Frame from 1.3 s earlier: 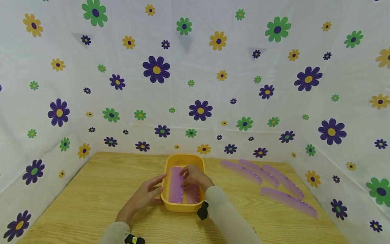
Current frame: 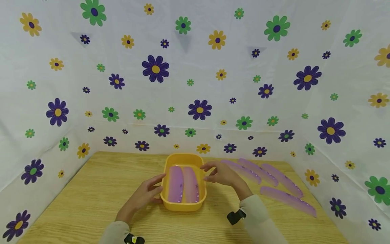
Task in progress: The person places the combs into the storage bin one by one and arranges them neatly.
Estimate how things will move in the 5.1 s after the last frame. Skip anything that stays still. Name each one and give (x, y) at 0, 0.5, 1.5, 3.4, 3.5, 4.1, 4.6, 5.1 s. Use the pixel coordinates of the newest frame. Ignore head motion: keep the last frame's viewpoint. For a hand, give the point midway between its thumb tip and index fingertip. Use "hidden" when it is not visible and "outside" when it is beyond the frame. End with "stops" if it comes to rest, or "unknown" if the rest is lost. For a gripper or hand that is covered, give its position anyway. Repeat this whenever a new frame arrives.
purple plastic comb: (289, 200) (289, 200) (289, 200) hidden (279, 203) (266, 192) (254, 184) (241, 178)
right hand: (203, 172) (222, 178) (275, 188) unknown

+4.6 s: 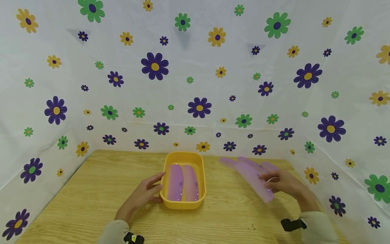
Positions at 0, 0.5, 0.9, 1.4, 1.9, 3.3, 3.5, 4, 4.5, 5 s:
purple plastic comb: (254, 180) (241, 174) (231, 171) (218, 170) (207, 173) (192, 180) stops
right hand: (260, 180) (248, 174) (238, 172) (226, 171) (214, 172) (195, 177) (195, 178) (195, 181) (194, 182) (193, 184)

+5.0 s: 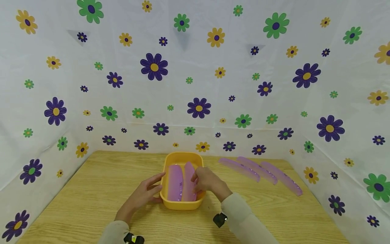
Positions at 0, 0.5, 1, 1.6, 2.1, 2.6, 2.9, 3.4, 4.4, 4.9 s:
right hand: (193, 185) (192, 186) (193, 187) (195, 183) (202, 176) (212, 177) (217, 176) (222, 172) (239, 169) (240, 167)

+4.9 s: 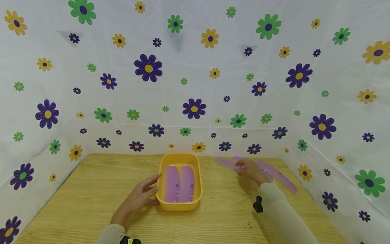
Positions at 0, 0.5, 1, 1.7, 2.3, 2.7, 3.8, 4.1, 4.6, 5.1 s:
purple plastic comb: (235, 167) (235, 168) (235, 169) (235, 172) (234, 173) (233, 173) (228, 167) (226, 167) (221, 166) (215, 166)
right hand: (236, 167) (238, 166) (239, 168) (239, 171) (238, 172) (236, 172) (232, 167) (230, 167) (225, 166) (221, 166)

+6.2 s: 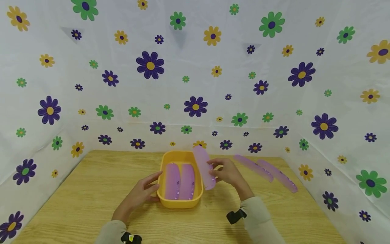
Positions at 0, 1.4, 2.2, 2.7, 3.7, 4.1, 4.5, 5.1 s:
purple plastic comb: (204, 167) (190, 173) (185, 176) (181, 178) (174, 180) stops
right hand: (209, 167) (194, 172) (189, 175) (186, 177) (179, 180) (178, 182) stops

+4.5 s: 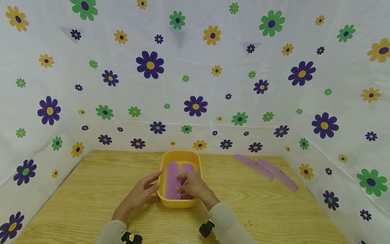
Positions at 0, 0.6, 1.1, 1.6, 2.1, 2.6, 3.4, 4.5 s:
right hand: (178, 182) (177, 183) (178, 184) (179, 187) (181, 184) (185, 181) (195, 175) (225, 168)

